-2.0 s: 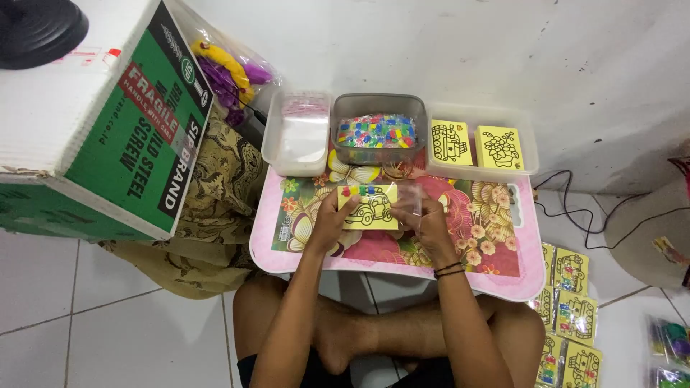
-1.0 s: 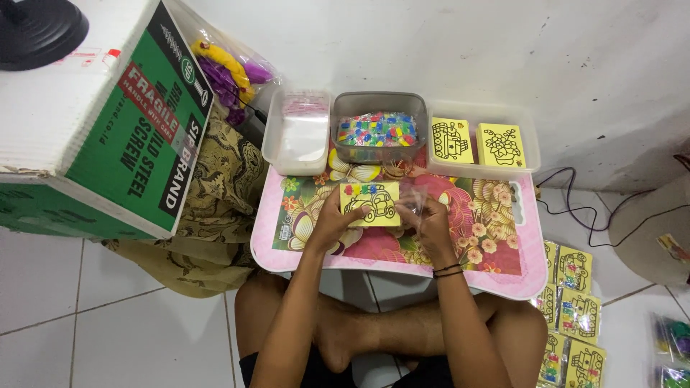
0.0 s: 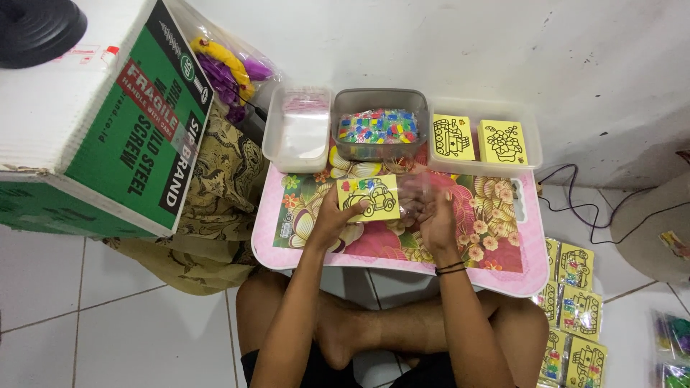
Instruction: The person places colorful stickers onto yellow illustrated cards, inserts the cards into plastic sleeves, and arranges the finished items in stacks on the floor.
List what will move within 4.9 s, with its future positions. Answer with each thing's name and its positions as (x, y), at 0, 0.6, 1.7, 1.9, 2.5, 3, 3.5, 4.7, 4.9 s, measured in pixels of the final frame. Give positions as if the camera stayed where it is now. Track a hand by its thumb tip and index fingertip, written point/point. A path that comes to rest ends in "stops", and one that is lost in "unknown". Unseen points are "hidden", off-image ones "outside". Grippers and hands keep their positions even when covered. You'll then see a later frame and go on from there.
yellow car card with colorful stickers in a clear sleeve: (370, 199) (394, 202) (389, 224) (387, 223) (388, 225) (388, 224) (391, 219) (391, 225) (395, 223)
left hand: (367, 205)/(357, 188) (368, 203)/(377, 201) (369, 199)/(370, 193) (368, 197)/(370, 192) (365, 195)/(368, 195) (384, 210)/(383, 204) (381, 204)/(381, 200) (375, 208)/(375, 197) (372, 204)/(375, 194)
right hand: (453, 189)/(413, 180) (426, 192)/(467, 166) (402, 201)/(404, 192) (401, 201)/(404, 194) (406, 201)/(408, 199) (407, 200)/(406, 196) (413, 196)/(412, 188) (404, 218)/(415, 177) (407, 214)/(421, 177)

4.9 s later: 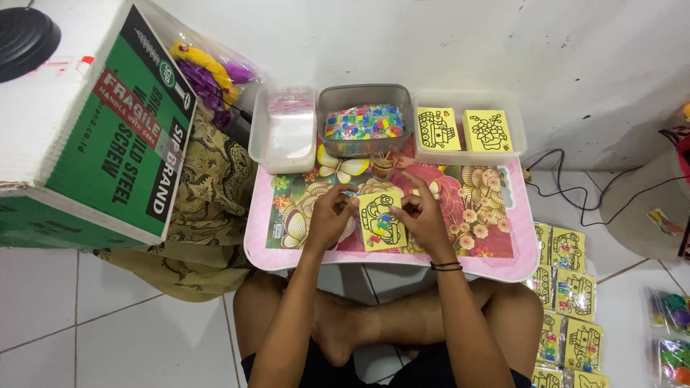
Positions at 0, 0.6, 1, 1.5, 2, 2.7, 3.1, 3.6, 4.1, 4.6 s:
yellow car card with colorful stickers in a clear sleeve: (382, 220) (389, 220) (462, 218) (673, 277) (651, 330) (616, 336) (621, 333) (619, 332) (626, 322) (626, 322)
left hand: (358, 202)/(360, 191) (350, 201)/(356, 191) (350, 203)/(360, 197) (347, 205)/(352, 199) (339, 206)/(346, 199) (333, 207)/(339, 200) (333, 207)/(339, 199) stops
right hand: (394, 210)/(405, 172) (407, 204)/(413, 176) (459, 205)/(464, 186) (652, 284)/(666, 275) (612, 327)/(618, 322) (590, 332)/(589, 330) (557, 328)/(585, 315) (559, 323)/(587, 312) (525, 318)/(556, 310) (534, 312)/(564, 311)

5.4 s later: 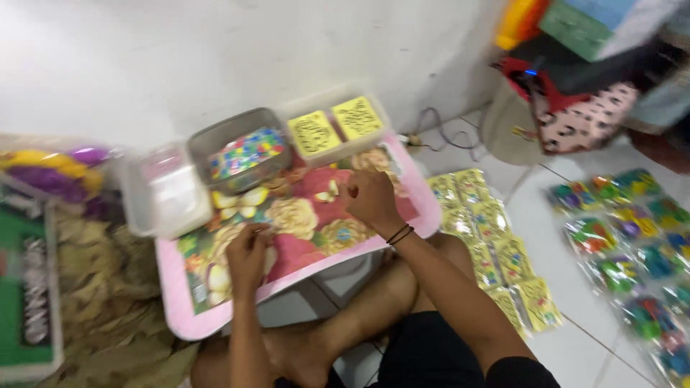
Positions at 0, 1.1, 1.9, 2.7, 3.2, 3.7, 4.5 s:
clear plastic sleeve: hidden hidden (167, 188) (217, 144) (307, 195) (304, 194) (304, 209)
left hand: (264, 237)/(270, 228) (168, 187)/(160, 175) (179, 206)/(180, 207) (219, 179)/(227, 166) (294, 229)/(298, 220) (279, 216)/(260, 198) (283, 218)/(286, 221)
right hand: (343, 190)/(356, 198) (325, 184)/(336, 198) (323, 183)/(335, 195) (324, 173)/(340, 190) (326, 192)/(323, 192) (337, 183)/(333, 180) (325, 196)/(322, 192)

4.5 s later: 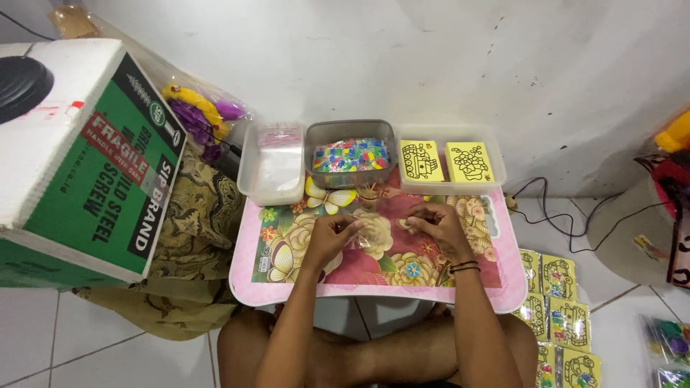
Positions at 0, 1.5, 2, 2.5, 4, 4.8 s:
left hand: (361, 225)/(362, 228) (362, 225)/(358, 238) (361, 227)/(357, 233) (363, 233)/(359, 241) (344, 211)/(352, 222) (341, 211)/(352, 216)
right hand: (408, 220)/(406, 215) (417, 213)/(417, 216) (414, 209)/(415, 225) (407, 221)/(400, 223) (445, 169)/(449, 169) (433, 173)/(446, 173)

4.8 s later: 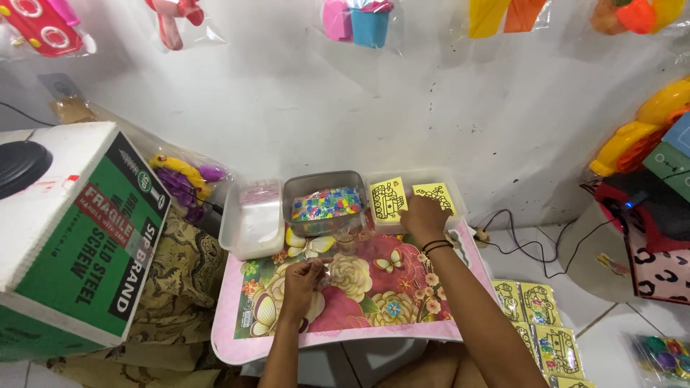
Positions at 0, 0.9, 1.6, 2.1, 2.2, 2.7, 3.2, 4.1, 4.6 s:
yellow tank card: (388, 199) (402, 224) (403, 234) (393, 244) (393, 244) (388, 246) (374, 258) (354, 261) (344, 263)
left hand: (319, 257)/(331, 261) (325, 262)/(333, 265) (329, 260)/(334, 272) (333, 262)/(332, 279) (333, 261)/(331, 280) (329, 259)/(333, 265) (339, 267)/(334, 285) (337, 273)/(334, 268) (336, 272)/(332, 262)
right hand: (401, 214)/(413, 213) (428, 218)/(425, 213) (419, 237)/(428, 219) (413, 239)/(416, 221) (415, 238)/(416, 220) (411, 237)/(410, 220) (385, 252)/(398, 224) (382, 255)/(382, 249) (378, 259)/(372, 251)

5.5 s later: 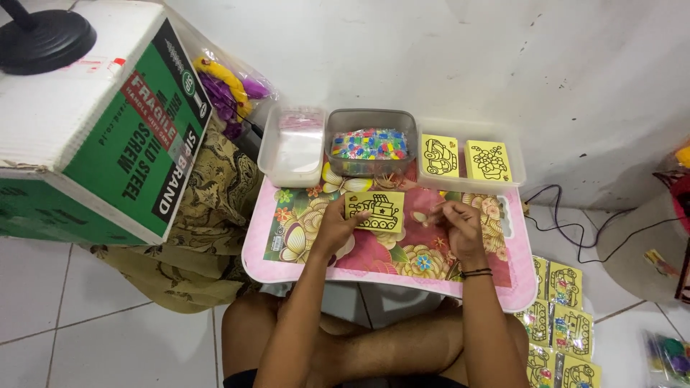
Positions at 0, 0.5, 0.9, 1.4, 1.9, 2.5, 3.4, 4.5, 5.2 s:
yellow tank card: (374, 211) (353, 191) (349, 187) (351, 189) (351, 190) (353, 191) (356, 193) (360, 197) (362, 197)
clear plastic sleeve: (383, 211) (361, 187) (357, 183) (360, 185) (361, 185) (363, 186) (367, 188) (371, 194) (373, 194)
left hand: (369, 214)/(368, 204) (350, 200)/(345, 189) (347, 194)/(341, 190) (348, 196)/(343, 190) (349, 197)/(344, 191) (349, 198)/(345, 191) (353, 198)/(347, 192) (358, 199)/(352, 193) (360, 201)/(353, 196)
right hand: (446, 205)/(434, 209) (411, 191)/(402, 177) (405, 187)/(405, 184) (402, 189)/(416, 193) (397, 191)/(413, 195) (398, 185)/(417, 189) (438, 216)/(438, 211) (434, 209)/(437, 209) (441, 209)/(446, 200)

